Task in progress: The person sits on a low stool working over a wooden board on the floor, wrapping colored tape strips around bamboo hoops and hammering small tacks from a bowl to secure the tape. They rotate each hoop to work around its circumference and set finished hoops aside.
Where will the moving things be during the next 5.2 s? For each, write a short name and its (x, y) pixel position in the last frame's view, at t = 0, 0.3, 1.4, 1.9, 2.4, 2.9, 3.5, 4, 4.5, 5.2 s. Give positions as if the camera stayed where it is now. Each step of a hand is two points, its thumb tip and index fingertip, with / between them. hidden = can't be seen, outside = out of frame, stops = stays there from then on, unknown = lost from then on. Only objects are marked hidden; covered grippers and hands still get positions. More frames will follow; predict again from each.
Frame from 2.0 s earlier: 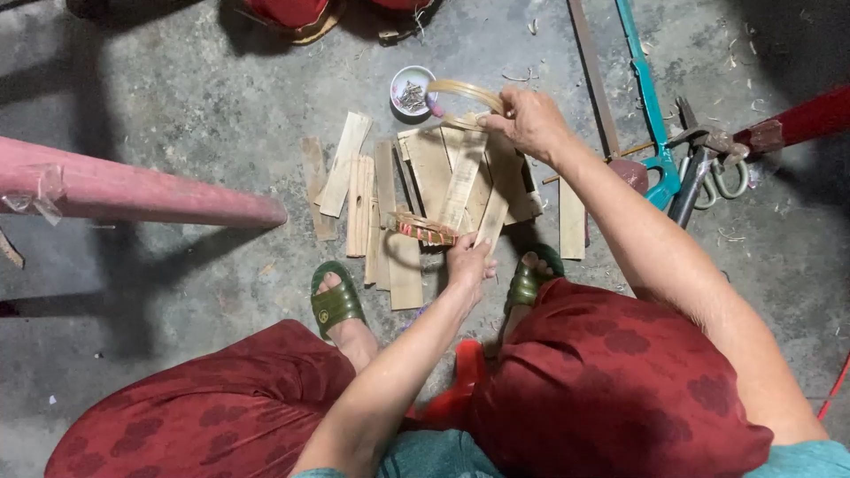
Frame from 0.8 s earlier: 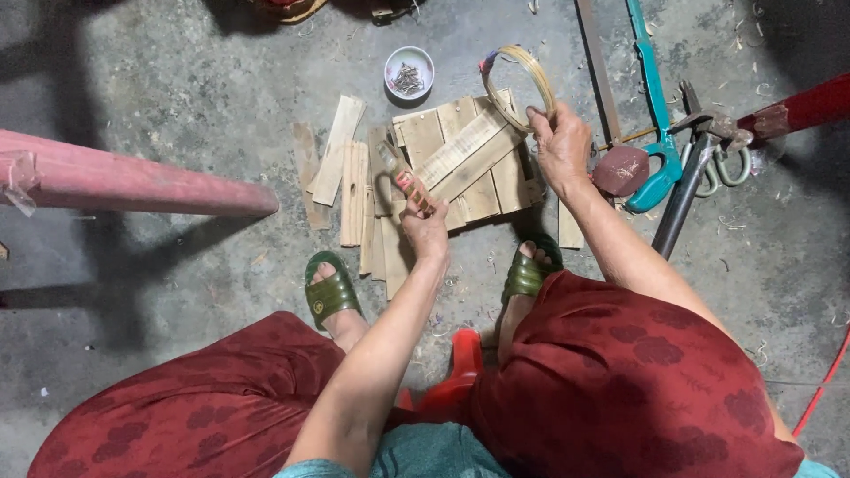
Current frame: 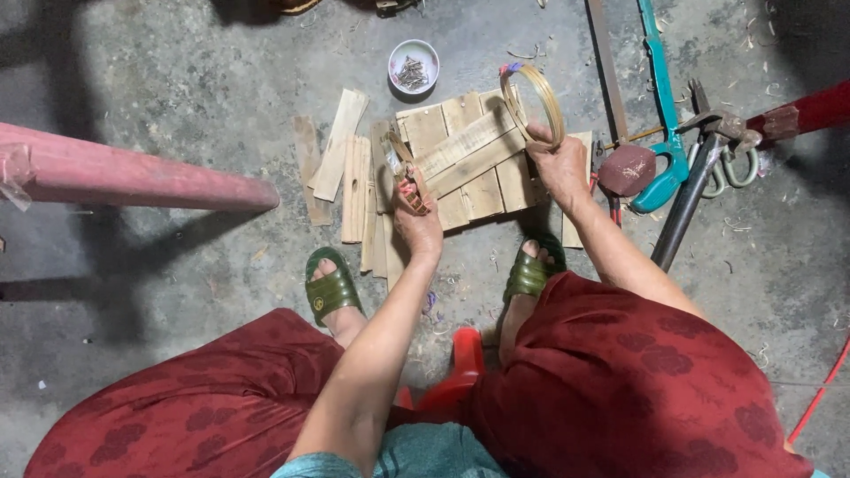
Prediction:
loose wooden slat: (475, 162) (475, 162) (469, 162) (469, 160) (471, 162) (471, 162) (466, 165) (468, 166) (469, 164) (450, 170)
left hand: (436, 194)/(411, 181) (435, 202)/(418, 199) (418, 176)/(413, 171) (391, 171)/(401, 162) (389, 176)/(399, 164) (415, 168)/(407, 161) (417, 175)/(403, 158) (391, 177)/(403, 165) (419, 176)/(398, 171) (505, 165)/(504, 120)
right hand: (528, 146)/(528, 128) (528, 145)/(533, 127) (523, 164)/(532, 138) (522, 159)/(529, 139) (521, 162)/(528, 140) stops

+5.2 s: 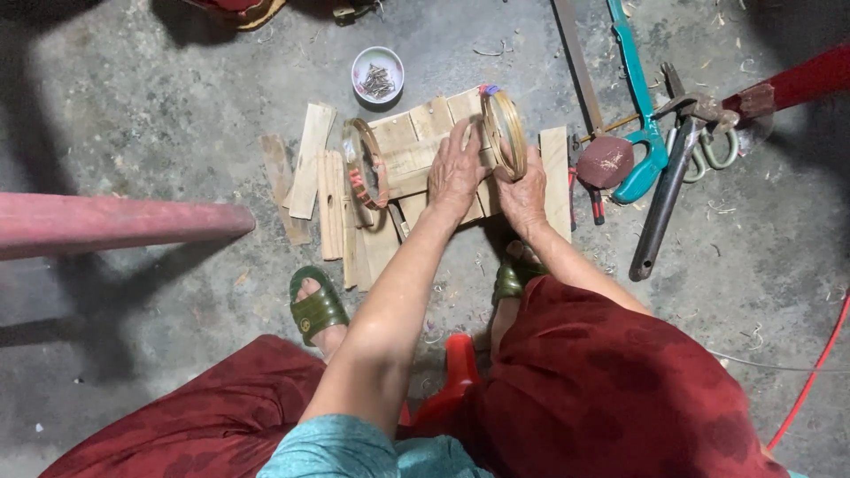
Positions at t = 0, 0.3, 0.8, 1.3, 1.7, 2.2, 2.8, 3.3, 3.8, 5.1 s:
left hand: (482, 171)/(476, 126) (478, 172)/(474, 131) (478, 174)/(473, 130) (483, 176)/(474, 133) (480, 172)/(475, 131) (484, 174)/(479, 156) (476, 174)/(479, 152) (478, 161)/(484, 163) (487, 158)/(484, 160) (473, 155)/(479, 165)
right hand: (495, 171)/(498, 145) (495, 169)/(504, 154) (484, 173)/(493, 153) (496, 171)/(498, 165) (494, 173)/(498, 165) (495, 177)/(495, 168) (492, 176)/(495, 167) (487, 179)/(492, 166) (491, 142)/(496, 111) (499, 169)/(506, 165)

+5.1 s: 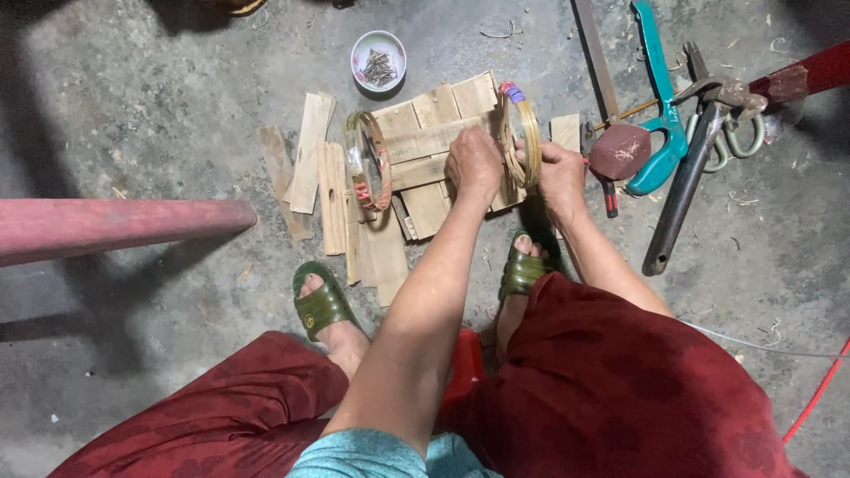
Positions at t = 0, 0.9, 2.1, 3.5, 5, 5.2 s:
left hand: (484, 139)/(490, 149) (486, 147)/(499, 145) (425, 67)/(422, 67) (369, 66)/(368, 69) (378, 76)/(376, 69) (374, 77)/(377, 55)

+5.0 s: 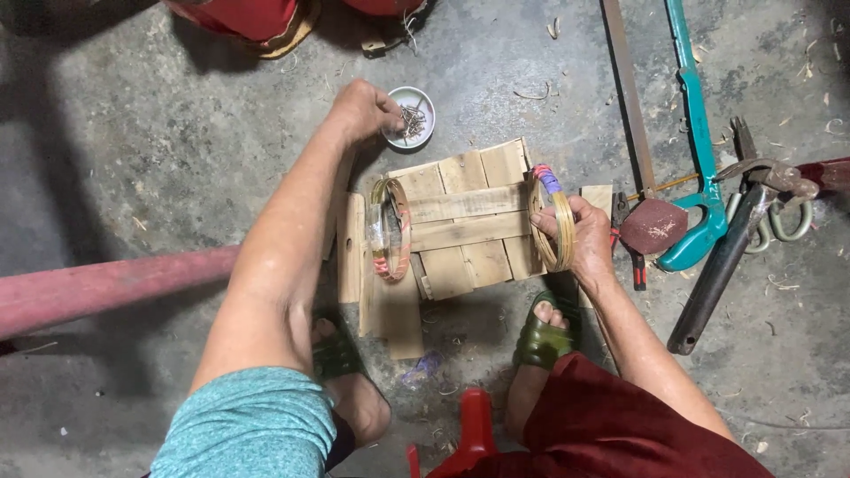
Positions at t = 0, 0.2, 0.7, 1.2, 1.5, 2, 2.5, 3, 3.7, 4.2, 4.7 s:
left hand: (400, 127)/(399, 120) (396, 125)/(401, 102) (394, 128)/(396, 121) (399, 114)/(401, 118) (391, 113)/(404, 108) (399, 128)/(400, 109) (395, 124)/(389, 121) (396, 122)/(389, 119) (390, 135)/(384, 126) (394, 126)/(390, 116) (387, 115)/(381, 117)

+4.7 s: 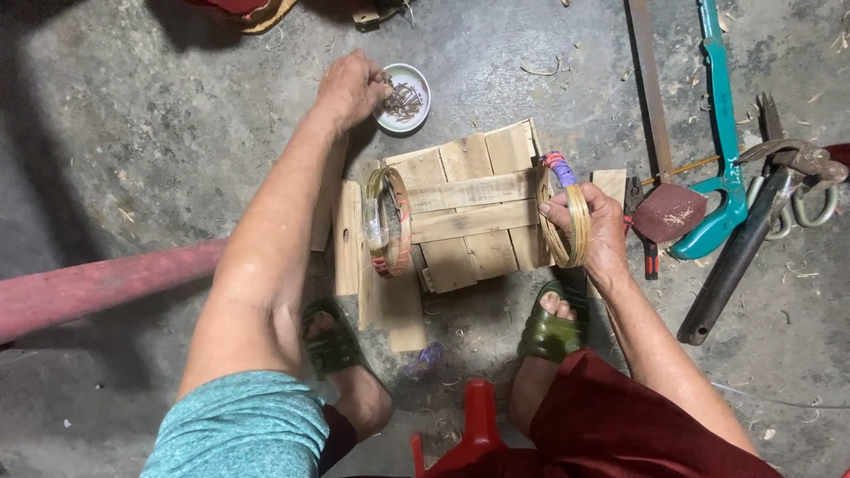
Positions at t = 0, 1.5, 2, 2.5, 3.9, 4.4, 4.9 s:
left hand: (385, 92)/(378, 95) (400, 105)/(397, 103) (402, 91)/(396, 95) (401, 85)/(402, 79) (410, 90)/(411, 90) (405, 89)/(406, 89) (392, 86)/(395, 84)

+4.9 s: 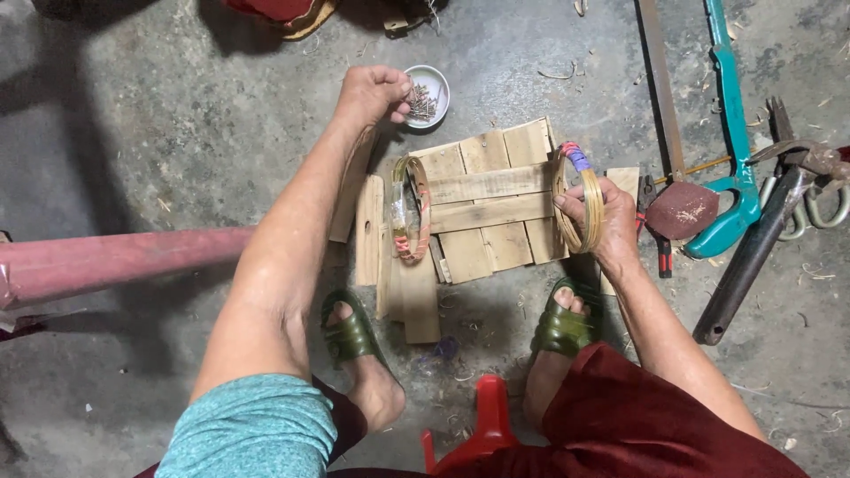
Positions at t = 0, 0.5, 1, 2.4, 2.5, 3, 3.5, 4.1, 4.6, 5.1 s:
loose wooden slat: (491, 211) (487, 213) (487, 211) (490, 208) (489, 208) (491, 207) (520, 197) (466, 209) (464, 209) (451, 216)
small metal nail: hidden hidden hidden (422, 84) (421, 82) (418, 71) (507, 204) (545, 185) hidden hidden
left hand: (406, 86)/(409, 84) (409, 108)/(412, 93) (407, 96)/(410, 99) (417, 89)/(423, 81) (417, 85)/(418, 77) (416, 71)/(412, 78) (504, 208)/(506, 207) (548, 185)/(552, 181) (530, 195)/(525, 193) (524, 192)/(515, 190)
right hand: (559, 203)/(569, 202) (556, 204)/(566, 203) (556, 202)/(565, 201) (560, 200)/(569, 199) (560, 201)/(569, 200) (560, 200)/(569, 197) (543, 193)/(560, 183) (548, 193)/(559, 185) stops

